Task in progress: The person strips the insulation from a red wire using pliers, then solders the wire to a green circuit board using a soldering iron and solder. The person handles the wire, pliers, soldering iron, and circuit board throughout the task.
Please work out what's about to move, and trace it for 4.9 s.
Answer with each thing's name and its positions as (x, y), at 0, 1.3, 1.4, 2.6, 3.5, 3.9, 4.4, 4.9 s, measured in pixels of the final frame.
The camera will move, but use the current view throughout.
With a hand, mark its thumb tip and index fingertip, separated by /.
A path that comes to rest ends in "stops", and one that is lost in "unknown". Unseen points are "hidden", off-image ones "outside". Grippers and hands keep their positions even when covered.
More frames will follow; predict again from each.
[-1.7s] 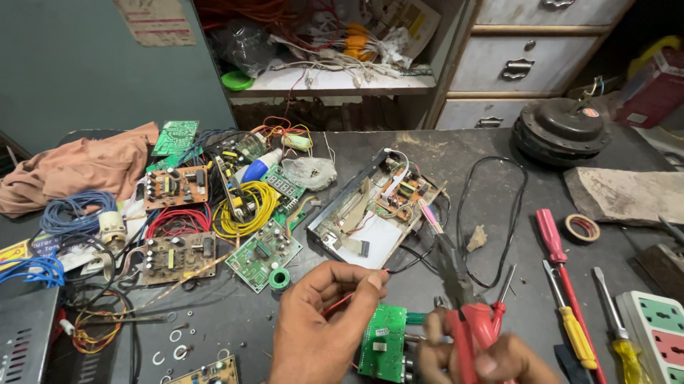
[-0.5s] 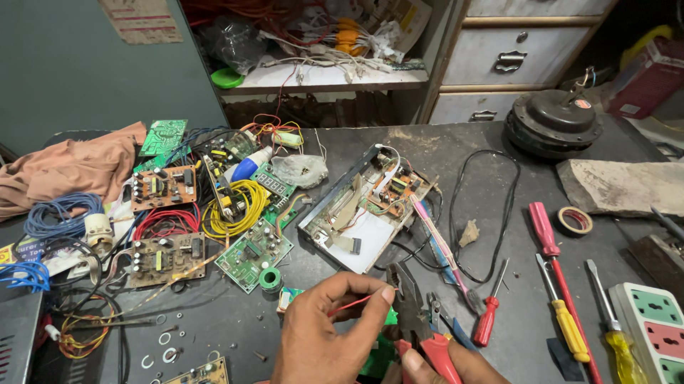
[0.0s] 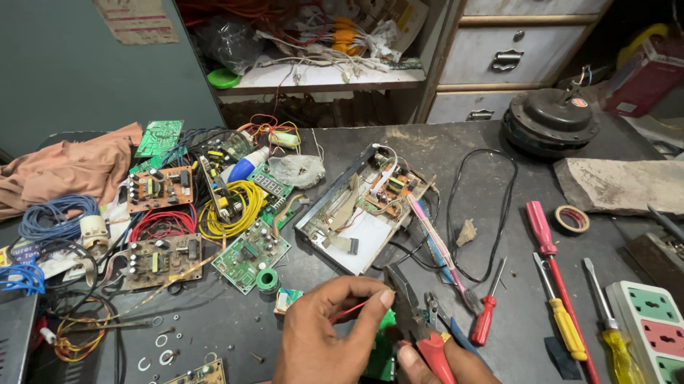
thin red wire: (352, 308) (359, 308) (361, 310) (366, 307) (353, 296) (347, 297) (352, 305) (351, 307)
red-handled pliers: (417, 331) (423, 326) (429, 322) (433, 324) (434, 323) (423, 335) stops
left hand: (384, 299)/(383, 288) (391, 289)/(390, 284) (394, 287)/(394, 284) (400, 293)/(395, 290) (385, 290)/(388, 290) (375, 282)/(378, 278) (380, 282)/(384, 280) (381, 282)/(384, 279)
right hand: (405, 352)/(401, 329) (412, 349)/(408, 321) (416, 350)/(417, 319) (419, 347)/(421, 319) (420, 347)/(417, 326) (411, 351)/(409, 325) (406, 349)/(413, 325) (408, 352)/(414, 322)

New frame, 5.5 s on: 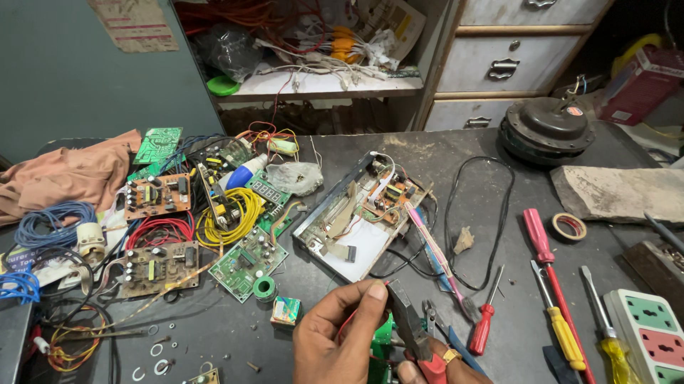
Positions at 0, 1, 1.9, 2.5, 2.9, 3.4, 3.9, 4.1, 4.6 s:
thin red wire: (347, 319) (345, 310) (170, 285) (305, 303) (331, 308) (346, 314) (350, 314) stops
red-handled pliers: (421, 346) (429, 341) (526, 301) (467, 325) (436, 337) stops
left hand: (379, 294)/(384, 292) (374, 294)/(374, 297) (294, 303)/(299, 290) (331, 296)/(337, 297) (357, 299)/(366, 303) (371, 302)/(383, 305) (378, 304)/(386, 311) stops
right hand: (405, 358)/(412, 331) (425, 356)/(435, 316) (504, 326)/(497, 284) (449, 343)/(458, 297) (449, 358)/(438, 294) (431, 349)/(433, 296) (425, 347)/(428, 299) stops

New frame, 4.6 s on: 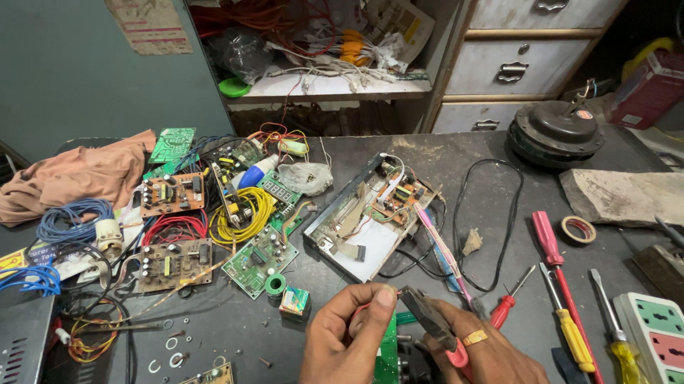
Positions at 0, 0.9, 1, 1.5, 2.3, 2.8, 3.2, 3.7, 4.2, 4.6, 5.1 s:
thin red wire: (361, 307) (361, 315) (359, 320) (342, 309) (373, 327) (384, 337) (379, 340) (375, 336) (381, 344) (385, 346) (301, 301)
red-handled pliers: (442, 334) (455, 328) (483, 328) (485, 324) (457, 319) stops
left hand: (388, 297)/(396, 304) (388, 309)/(388, 315) (381, 295)/(378, 295) (363, 303)/(371, 307) (401, 322)/(406, 335) (414, 337)/(405, 341) (407, 342)/(399, 338) (400, 337)/(394, 333) (407, 347)/(401, 340) (411, 349)/(404, 346) (329, 301)/(333, 296)
right hand: (432, 347)/(437, 303) (467, 348)/(459, 284) (493, 317)/(496, 269) (487, 343)/(503, 307) (436, 348)/(428, 322) (429, 350)/(429, 332) (423, 351)/(421, 336) (434, 345)/(432, 322) (428, 357)/(431, 345) (431, 351)/(435, 334) (424, 337)/(419, 322)

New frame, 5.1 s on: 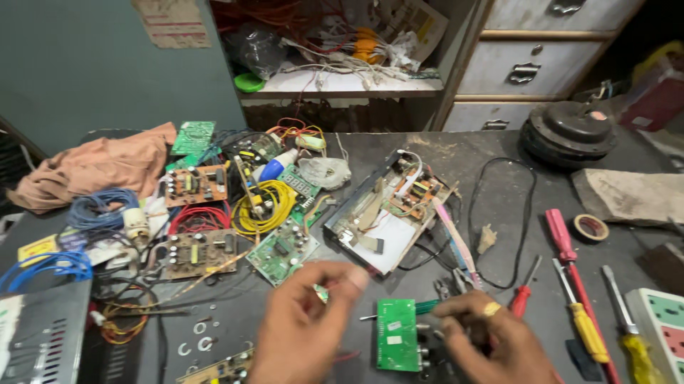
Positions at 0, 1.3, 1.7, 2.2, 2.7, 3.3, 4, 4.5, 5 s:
thin red wire: (329, 285) (297, 294) (300, 298) (283, 301) (289, 319) (287, 326) (293, 324) (297, 327) (297, 331)
red-handled soldering iron: outside outside outside outside outside outside outside outside (681, 258)
green solder spool: hidden (390, 333) (364, 334) (352, 301) (348, 295) stops
left hand: (357, 285)/(359, 281) (326, 288)/(317, 290) (333, 290)/(324, 301) (308, 296)/(295, 297) (318, 315)/(307, 316) (322, 327)/(311, 329) (323, 321)/(310, 322) (328, 325)/(313, 329) (328, 330)/(316, 334)
right hand: (443, 323)/(437, 309) (390, 349)/(399, 327) (367, 356)/(368, 344) (348, 316)/(349, 281) (354, 323)/(343, 300) (662, 273)/(649, 278) outside (682, 237)/outside (665, 243)/(673, 255)

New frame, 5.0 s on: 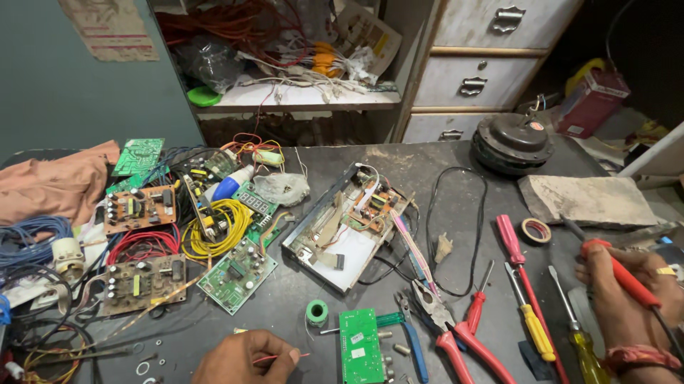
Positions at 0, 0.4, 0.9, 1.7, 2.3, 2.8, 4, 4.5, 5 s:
thin red wire: (266, 358) (266, 364) (275, 362) (279, 356) (278, 358) (276, 356) (278, 352) stops
red-handled soldering iron: (607, 260) (595, 251) (479, 324) (413, 372) (404, 383) (399, 381) stops
right hand: (601, 243)/(609, 252) (573, 244)/(583, 259) (488, 324)/(493, 325) (426, 366)/(433, 375) (417, 378)/(428, 383) (415, 373)/(425, 380) (408, 374)/outside (405, 375)/outside (408, 373)/(424, 382)

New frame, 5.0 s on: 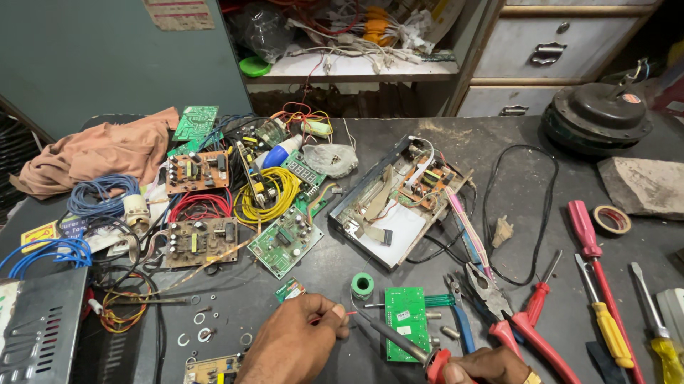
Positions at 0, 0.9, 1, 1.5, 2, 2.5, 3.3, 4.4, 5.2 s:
right hand: (453, 359)/(469, 370) (447, 367)/(462, 374) (447, 366)/(462, 374) (451, 367)/(466, 372) (445, 371)/(454, 377) (449, 360)/(474, 370) (441, 358)/(462, 367) stops

